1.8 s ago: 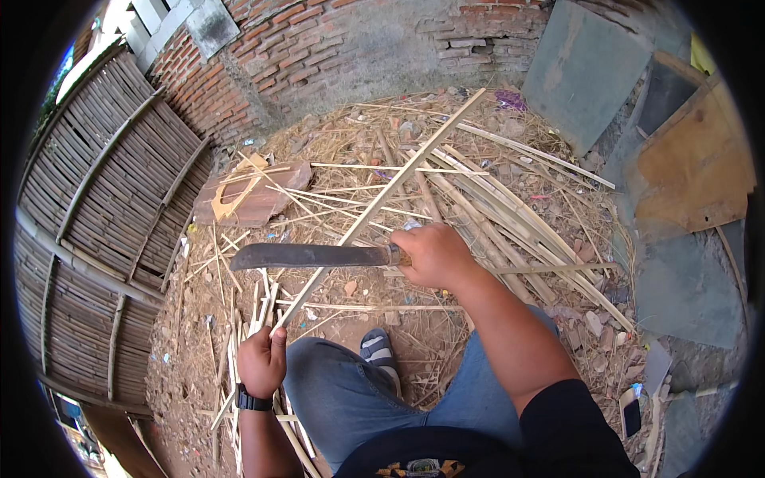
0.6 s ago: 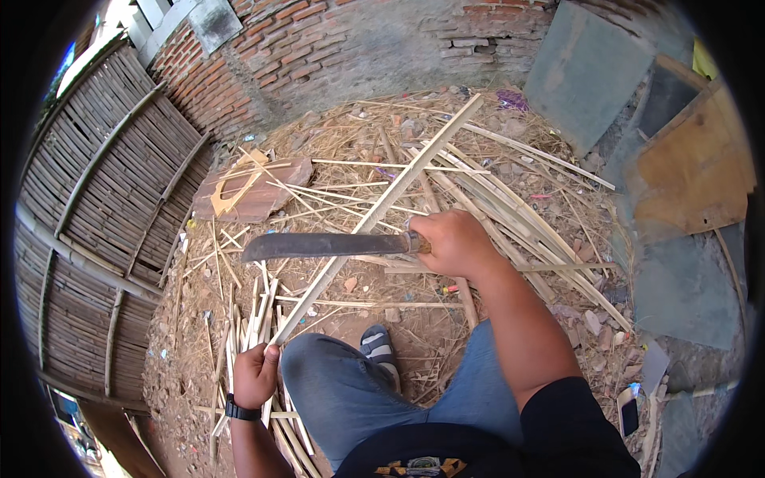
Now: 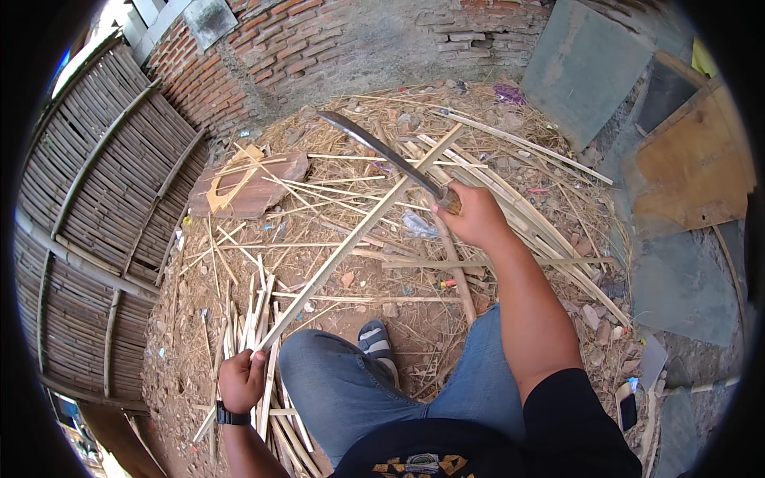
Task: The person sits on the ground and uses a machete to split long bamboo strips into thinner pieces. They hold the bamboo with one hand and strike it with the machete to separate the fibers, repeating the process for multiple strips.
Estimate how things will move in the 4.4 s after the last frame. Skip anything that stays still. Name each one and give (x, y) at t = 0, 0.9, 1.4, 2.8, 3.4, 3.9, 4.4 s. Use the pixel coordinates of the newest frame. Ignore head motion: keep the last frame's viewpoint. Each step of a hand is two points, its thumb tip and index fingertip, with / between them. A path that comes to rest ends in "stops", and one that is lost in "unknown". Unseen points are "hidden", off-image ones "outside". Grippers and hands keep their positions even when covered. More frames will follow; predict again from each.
machete with wooden handle: (394, 158) (371, 182) (378, 181) (371, 190) (346, 254) (427, 131) (369, 190)
long flat bamboo strip: (335, 261) (350, 197) (349, 219) (341, 225) (337, 241) (297, 265) (335, 249)
left hand: (264, 351)/(254, 371) (314, 249)/(294, 259) (325, 256)/(311, 259) (303, 274)/(278, 282) (280, 333)/(262, 347) (250, 351)/(231, 369) (301, 301)/(278, 313)
right hand: (436, 213)/(442, 197) (428, 228)/(429, 205) (413, 231)/(422, 214) (427, 222)/(428, 203) (414, 250)/(414, 232) (438, 197)/(450, 186) (418, 234)/(422, 213)

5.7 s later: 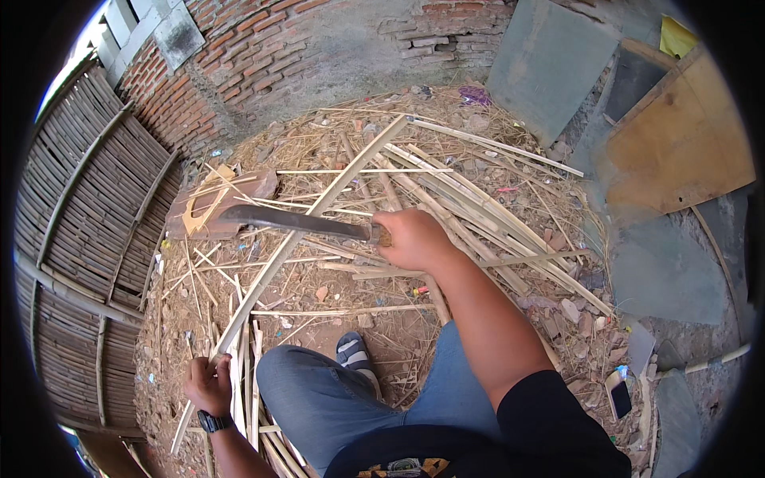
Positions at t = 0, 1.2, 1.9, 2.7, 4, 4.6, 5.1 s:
machete with wooden handle: (311, 223) (296, 264) (370, 172) (345, 209) (335, 227) (382, 159) (359, 180)
long flat bamboo strip: (277, 257) (305, 263) (334, 228) (319, 236) (319, 234) (308, 238) (312, 238)
left hand: (226, 357)/(209, 367) (243, 369)/(229, 387) (309, 267)/(288, 279) (300, 274)/(288, 281) (305, 274)/(282, 282) (299, 265)/(277, 279) (299, 266)/(278, 280)
right hand: (382, 248)/(379, 226) (371, 270)/(365, 249) (401, 228)/(409, 210) (402, 236)/(402, 219) (397, 242)/(400, 225) (416, 208)/(427, 195) (398, 229)/(406, 209)

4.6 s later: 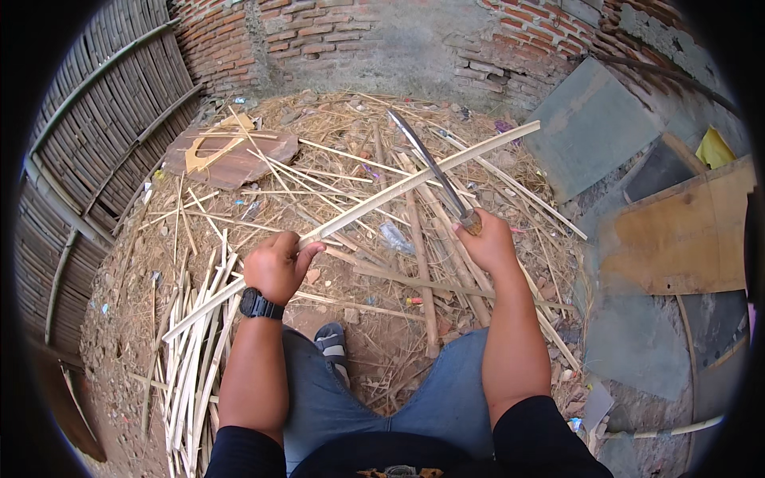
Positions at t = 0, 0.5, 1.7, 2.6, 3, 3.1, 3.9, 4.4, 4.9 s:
machete with wooden handle: (434, 167) (402, 179) (534, 231) (475, 169) (393, 168) (383, 172) (417, 162) (420, 174) (370, 220)
long flat bamboo strip: (341, 221) (342, 221) (225, 275) (200, 160) (272, 157) (275, 163) (301, 130) (279, 148) (260, 205)
left hand: (323, 246)/(292, 254) (320, 247)/(291, 255) (186, 330)/(172, 345) (202, 171)/(212, 169) (312, 174)/(320, 167) (314, 177)/(324, 173) (352, 190)/(351, 205) (211, 115)/(222, 108) (195, 151)/(247, 161)
right hand: (454, 225)/(464, 215) (427, 239)/(437, 221) (508, 222)/(509, 228) (447, 210)/(451, 217) (383, 247)/(384, 229) (381, 247)/(384, 229) (391, 229)/(400, 227) (409, 242)/(418, 237) (388, 262)/(403, 248)

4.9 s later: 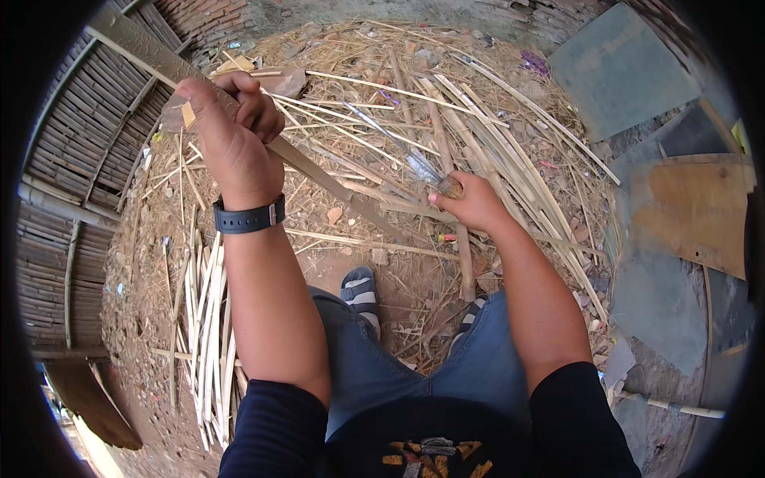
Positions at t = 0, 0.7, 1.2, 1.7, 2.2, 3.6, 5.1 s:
machete with wooden handle: (406, 151) (380, 216) (415, 134) (382, 101) (442, 90) (433, 108) (376, 227)
long flat bamboo strip: (273, 141) (273, 151) (313, 142) (308, 108) (392, 52) (393, 75) (237, 206)
left hand: (170, 86)/(248, 85) (164, 101)/(229, 113) (211, 78)/(296, 101) (289, 62)/(344, 68) outside/(486, 471) unknown
right hand: (431, 199)/(444, 182) (381, 267)/(395, 256) (389, 212)/(402, 204) (382, 186)/(394, 175) (416, 168)/(427, 164) (419, 190)/(428, 183) (393, 277)/(399, 260)

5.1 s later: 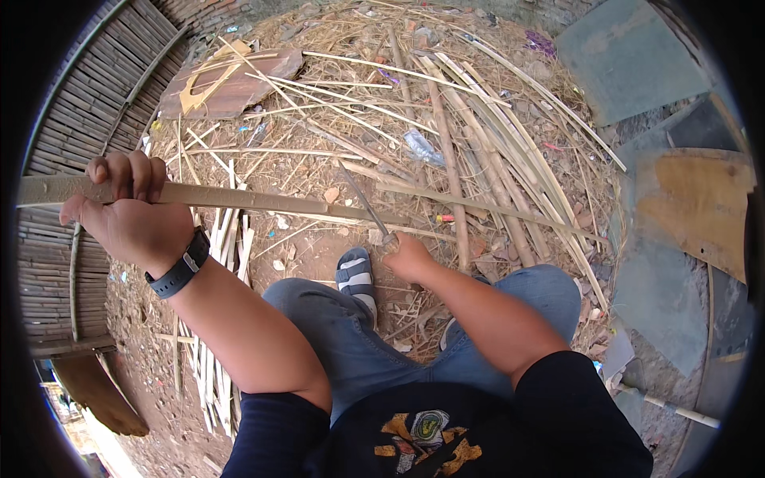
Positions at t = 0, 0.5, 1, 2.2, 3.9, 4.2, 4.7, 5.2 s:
machete with wooden handle: (368, 208) (354, 201) (301, 202) (313, 191) (344, 201) (323, 198) (293, 213) (312, 200)
left hand: (56, 207)/(105, 164) (59, 225)/(101, 180) (58, 228)/(99, 185) (60, 250)/(91, 236) (65, 223)/(102, 189) (63, 225)/(99, 192) stops
right hand: (385, 259)/(392, 241) (367, 253)/(378, 235) (348, 269)/(355, 242) (353, 260)/(361, 234) (361, 257)/(371, 238) (345, 258)/(353, 235) (340, 267)/(344, 242) (349, 261)/(355, 238)

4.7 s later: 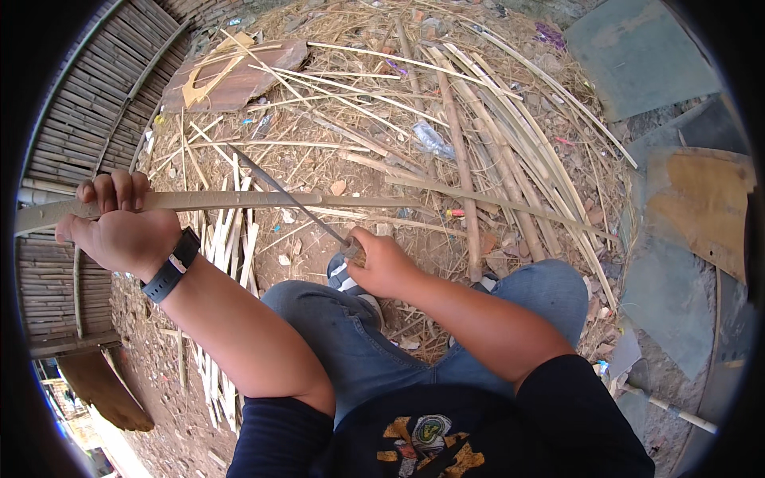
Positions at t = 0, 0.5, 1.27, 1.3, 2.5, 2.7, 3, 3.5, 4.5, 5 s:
machete with wooden handle: (301, 207) (321, 193) (327, 192) (338, 190) (336, 196) (332, 194) (314, 194) (363, 188) (327, 168) (352, 180)
long flat bamboo strip: (209, 200) (209, 200) (211, 196) (213, 194) (201, 205) (208, 191) (210, 189) (212, 183) (223, 183) (218, 194)
left hand: (57, 233)/(94, 189) (57, 229)/(91, 194) (58, 223)/(95, 189) (58, 223)/(95, 187) (70, 227)/(94, 203) (62, 211)/(108, 186) (70, 194)/(114, 178) (83, 162)/(120, 167) (60, 228)/(113, 205) (65, 236)/(112, 215)
right hand: (350, 264)/(355, 237) (359, 258)/(365, 234) (362, 256)/(370, 234) (366, 254)/(374, 232) (356, 259)/(366, 234) (360, 260)/(366, 236) (357, 258)/(363, 233) (376, 245)/(387, 223) (365, 238)/(372, 216) (370, 247)/(381, 220)

